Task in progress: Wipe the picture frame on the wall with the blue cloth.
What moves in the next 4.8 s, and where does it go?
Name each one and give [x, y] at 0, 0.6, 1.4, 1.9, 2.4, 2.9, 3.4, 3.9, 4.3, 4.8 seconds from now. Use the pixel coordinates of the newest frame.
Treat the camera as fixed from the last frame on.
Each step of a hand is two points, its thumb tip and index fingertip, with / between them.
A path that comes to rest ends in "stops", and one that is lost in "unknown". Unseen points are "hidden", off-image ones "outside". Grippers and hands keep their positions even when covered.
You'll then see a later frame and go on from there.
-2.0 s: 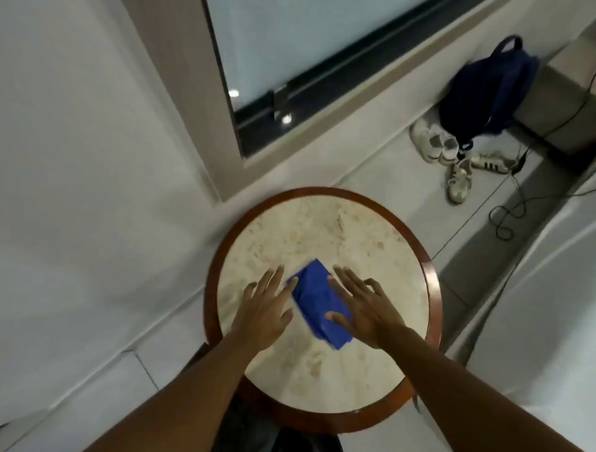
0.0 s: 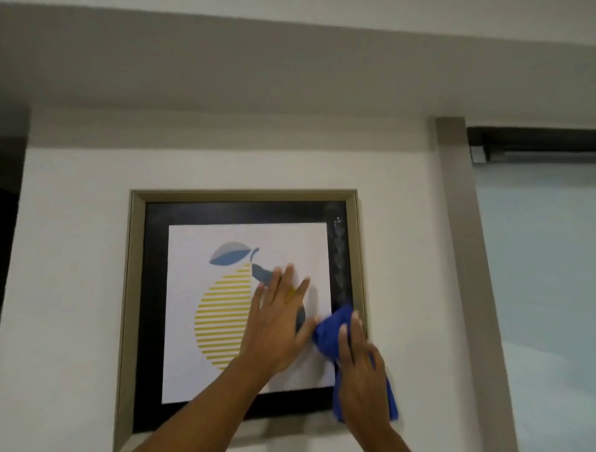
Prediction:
blue cloth: [352, 359] [339, 326] [340, 336] [336, 319] [340, 255] [341, 373] [339, 252] [339, 363] [338, 250] [339, 329]
left hand: [317, 314]/[307, 273] [300, 338]/[290, 296] [298, 341]/[289, 299] [297, 343]/[288, 302] [294, 342]/[288, 300] [297, 335]/[288, 295] [295, 341]/[288, 300] [296, 339]/[288, 298] [293, 340]/[288, 299] [291, 335]/[286, 294]
right hand: [369, 324]/[372, 293] [303, 324]/[339, 283] [303, 327]/[335, 288] [308, 309]/[338, 275] [310, 240]/[334, 214] [310, 357]/[339, 322] [313, 234]/[325, 212] [322, 332]/[338, 307] [319, 239]/[338, 219] [316, 311]/[336, 283]

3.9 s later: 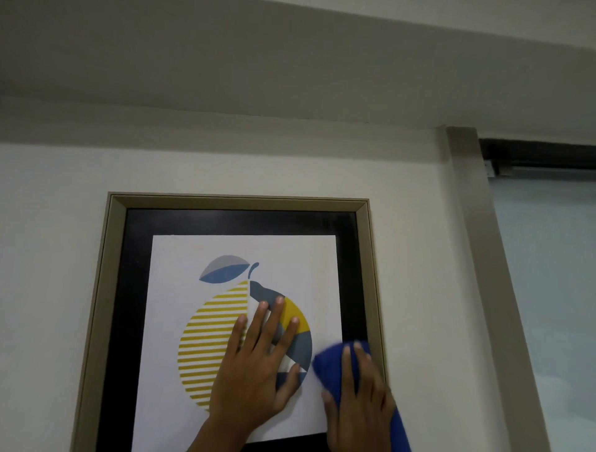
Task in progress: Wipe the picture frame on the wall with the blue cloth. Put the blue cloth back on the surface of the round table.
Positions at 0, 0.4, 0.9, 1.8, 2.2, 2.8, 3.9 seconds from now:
blue cloth: [356, 396] [349, 259] [352, 352] [350, 295] [359, 405] outside hidden
left hand: [300, 365]/[290, 316] [296, 366]/[291, 316] [293, 360]/[288, 311] [294, 366]/[290, 317] [304, 367]/[292, 315] outside/[422, 419] unknown
right hand: [333, 358]/[350, 326] [326, 247]/[347, 225] [324, 331]/[346, 298] [324, 272]/[349, 241] [330, 398]/[354, 356] outside unknown

